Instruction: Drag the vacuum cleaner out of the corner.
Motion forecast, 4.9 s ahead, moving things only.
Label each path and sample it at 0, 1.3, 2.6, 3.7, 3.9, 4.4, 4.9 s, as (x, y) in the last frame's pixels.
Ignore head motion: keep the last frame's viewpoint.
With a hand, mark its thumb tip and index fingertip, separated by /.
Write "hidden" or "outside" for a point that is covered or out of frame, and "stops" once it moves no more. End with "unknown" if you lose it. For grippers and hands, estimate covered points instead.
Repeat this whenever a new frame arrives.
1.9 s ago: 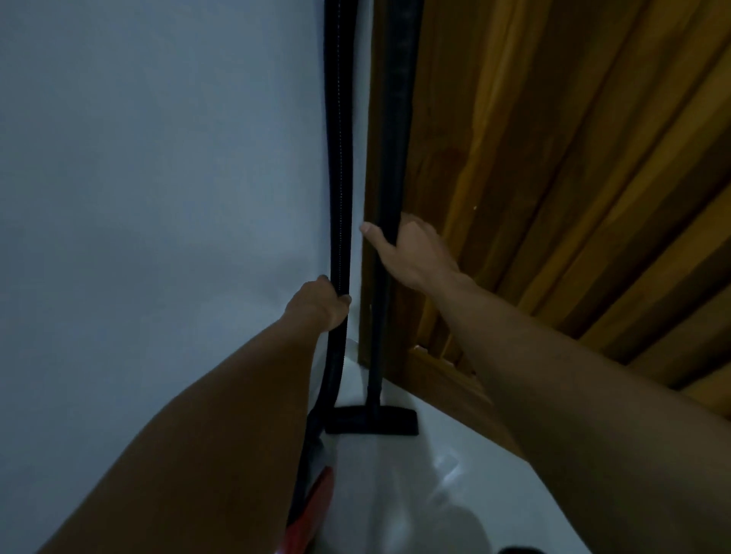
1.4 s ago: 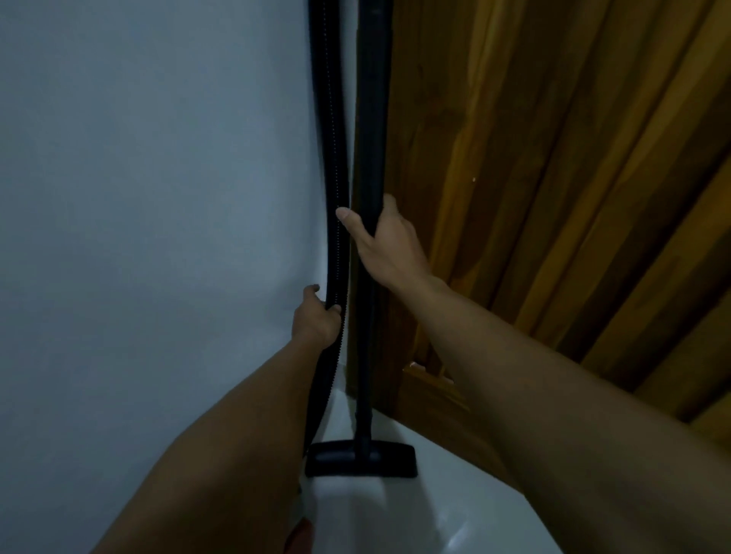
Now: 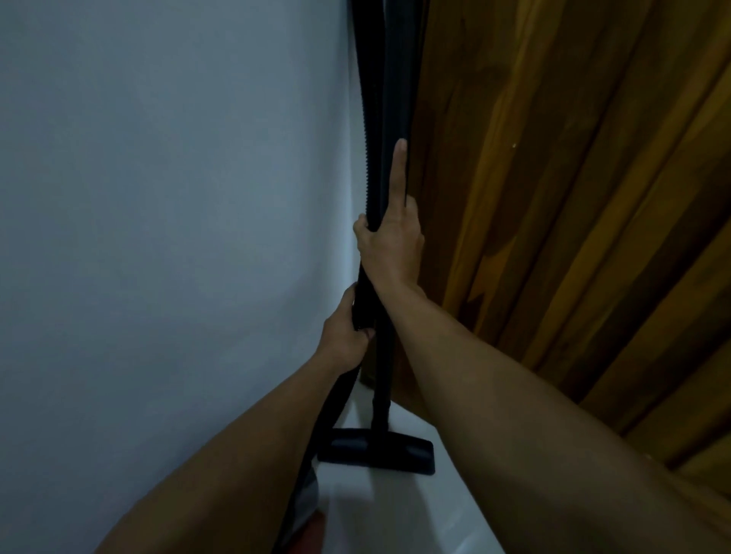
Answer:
red and black vacuum cleaner canister: (305, 525) (305, 525) outside outside outside hidden hidden
black vacuum wand with hose and floor nozzle: (388, 234) (381, 257) (377, 307) (380, 304) (375, 272) hidden hidden
left hand: (368, 328)/(358, 282) (366, 341)/(352, 296) (255, 490)/(245, 464) (231, 491)/(226, 461) (207, 495)/(204, 460) outside unknown
right hand: (365, 213)/(411, 147) (353, 249)/(406, 196) (357, 251)/(387, 211) (357, 239)/(410, 174) (349, 180)/(402, 112) unknown

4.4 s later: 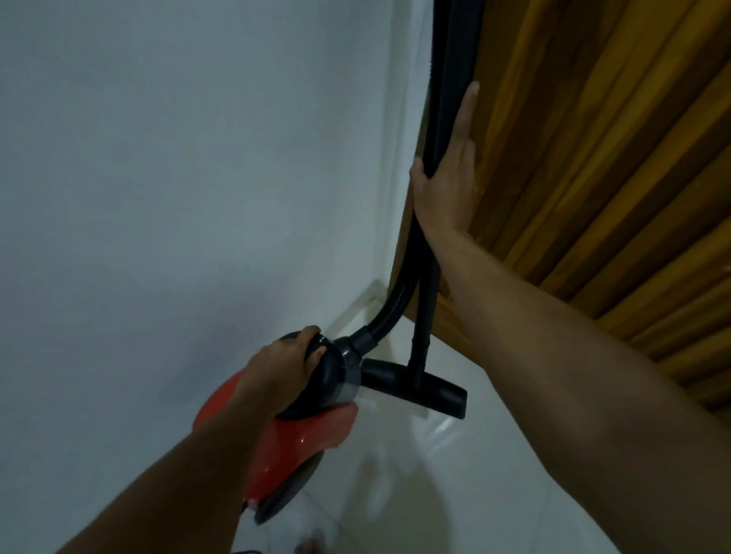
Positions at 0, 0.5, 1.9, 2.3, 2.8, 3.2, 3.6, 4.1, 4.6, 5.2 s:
red and black vacuum cleaner canister: (291, 425) outside hidden hidden outside outside outside outside outside outside
black vacuum wand with hose and floor nozzle: (436, 200) (475, 249) hidden hidden outside outside outside outside outside outside
left hand: (320, 344)/(317, 327) (276, 473)/(279, 436) unknown
right hand: (426, 156)/(484, 97) (454, 174)/(557, 92) unknown

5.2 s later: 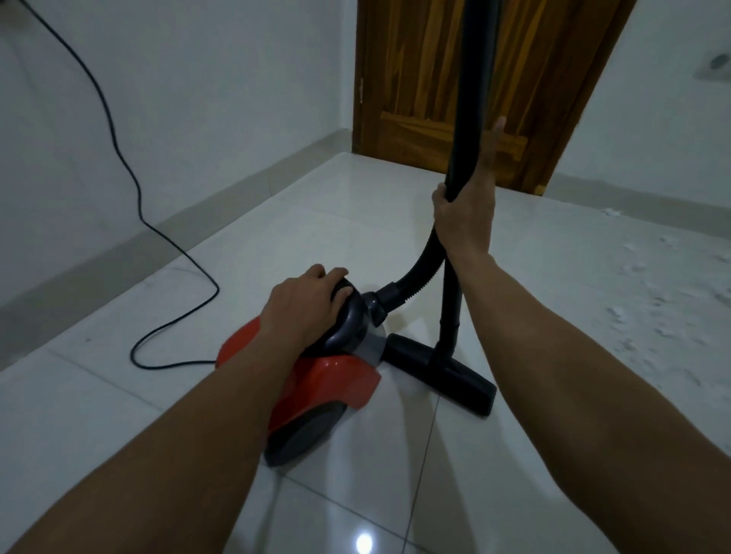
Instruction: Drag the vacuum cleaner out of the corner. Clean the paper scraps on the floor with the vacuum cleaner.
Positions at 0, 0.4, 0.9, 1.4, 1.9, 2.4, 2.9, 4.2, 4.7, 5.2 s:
red and black vacuum cleaner canister: (314, 368) (293, 385) (277, 392) (281, 385) (277, 384) (277, 383) (280, 389) (278, 309) stops
black vacuum wand with hose and floor nozzle: (459, 194) (461, 212) (454, 219) (448, 201) (449, 203) (453, 200) (455, 196) (515, 141) outside outside
left hand: (345, 284)/(340, 266) (296, 317)/(279, 278) (236, 353)/(245, 338) (216, 379)/(233, 346) (209, 381)/(235, 348) (207, 383)/(225, 338) (297, 323)/(286, 312) (445, 241)/(441, 219) (542, 44)/(528, 40) outside
right hand: (446, 186)/(500, 131) (451, 189)/(505, 139) (444, 192)/(490, 142) (437, 189)/(482, 135) (435, 187)/(484, 132) (443, 189)/(489, 135) (441, 189)/(478, 140) (490, 144)/(501, 142) outside outside

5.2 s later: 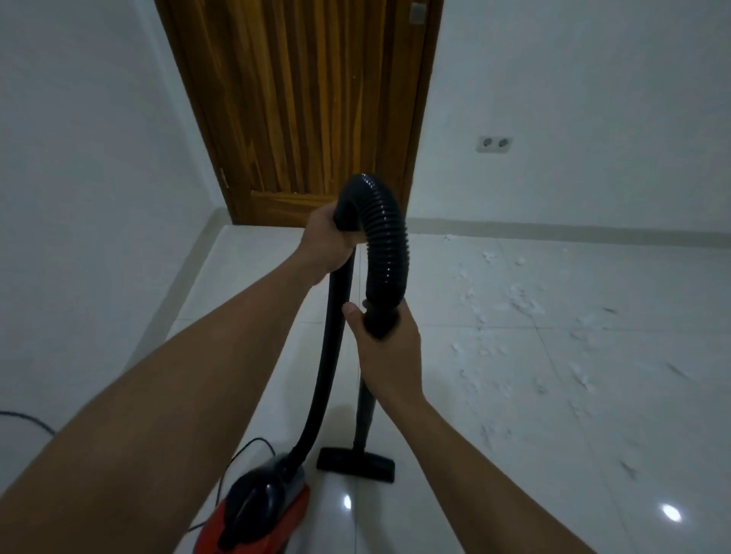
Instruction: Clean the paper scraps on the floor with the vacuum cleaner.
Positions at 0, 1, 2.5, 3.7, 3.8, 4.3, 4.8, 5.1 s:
black vacuum wand with hose and floor nozzle: (379, 326) (385, 414) outside outside outside outside outside outside
left hand: (364, 236)/(365, 224) (346, 300)/(352, 281) outside outside outside outside outside outside
right hand: (347, 308)/(366, 302) (399, 378)/(386, 362) outside outside outside outside outside outside

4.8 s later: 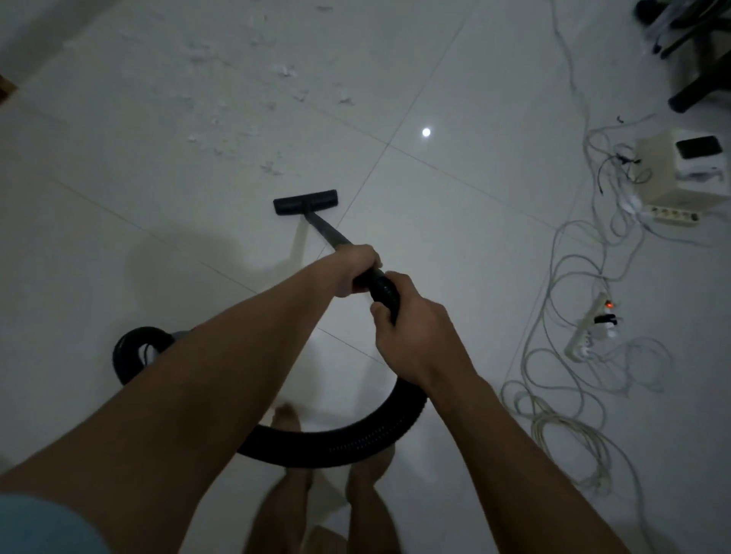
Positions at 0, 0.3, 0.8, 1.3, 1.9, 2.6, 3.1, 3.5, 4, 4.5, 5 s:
black vacuum wand with hose and floor nozzle: (360, 265) (351, 265) (344, 274) (350, 271) (355, 259) (344, 219) (311, 181) (280, 151) (247, 108) (209, 82) (163, 54)
left hand: (379, 267)/(373, 267) (365, 265)/(347, 253) (366, 278)/(349, 269) (364, 273)/(357, 263) (373, 262)/(363, 256) (359, 219)/(351, 219) (326, 184)/(320, 183) (297, 155)/(291, 158) (265, 115)/(260, 122) (230, 93)/(225, 100) (187, 66)/(182, 76)
right hand: (378, 304)/(382, 274) (364, 318)/(380, 290) (368, 317)/(369, 284) (380, 301)/(370, 275) (394, 292)/(383, 264) (380, 233)/(372, 213) (340, 187)/(335, 171) (306, 149)/(300, 136) (272, 102)/(268, 89) (229, 74)/(228, 66) (181, 43)/(180, 36)

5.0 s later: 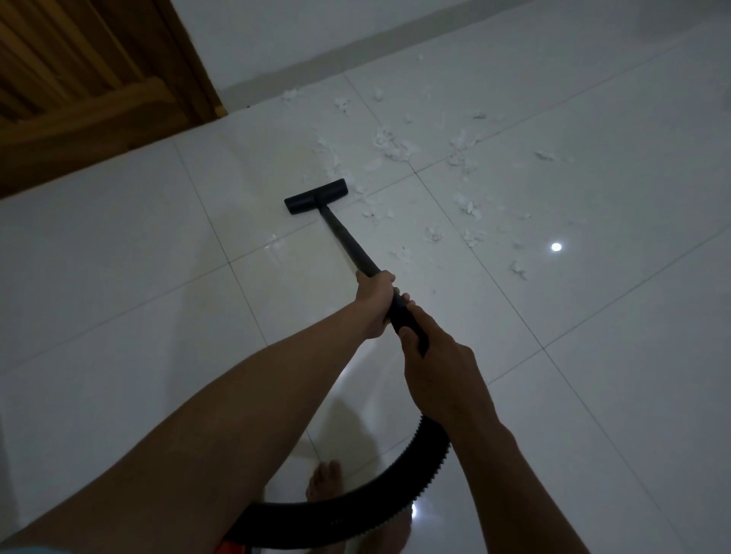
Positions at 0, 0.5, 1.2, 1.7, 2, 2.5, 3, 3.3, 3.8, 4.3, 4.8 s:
black vacuum wand with hose and floor nozzle: (375, 278) (358, 218) (320, 154) (300, 121) (306, 109) (303, 77) (310, 60) (322, 64) (350, 73) (381, 74) (376, 79)
left hand: (391, 282)/(377, 274) (372, 230)/(367, 226) (337, 174)/(334, 171) (314, 139)/(314, 140) (319, 128)/(319, 130) (317, 96)/(317, 98) (327, 84)/(329, 87) (338, 90)/(340, 95) (360, 97)/(363, 104) (390, 102)/(393, 105) (385, 107)/(388, 110)
right hand: (408, 324)/(409, 295) (387, 250)/(388, 224) (337, 177)/(342, 163) (309, 137)/(316, 124) (314, 127)/(322, 115) (310, 86)/(318, 76) (315, 60)/(323, 51) (330, 64)/(338, 55) (364, 77)/(369, 64) (404, 81)/(405, 67) (397, 86)/(398, 72)

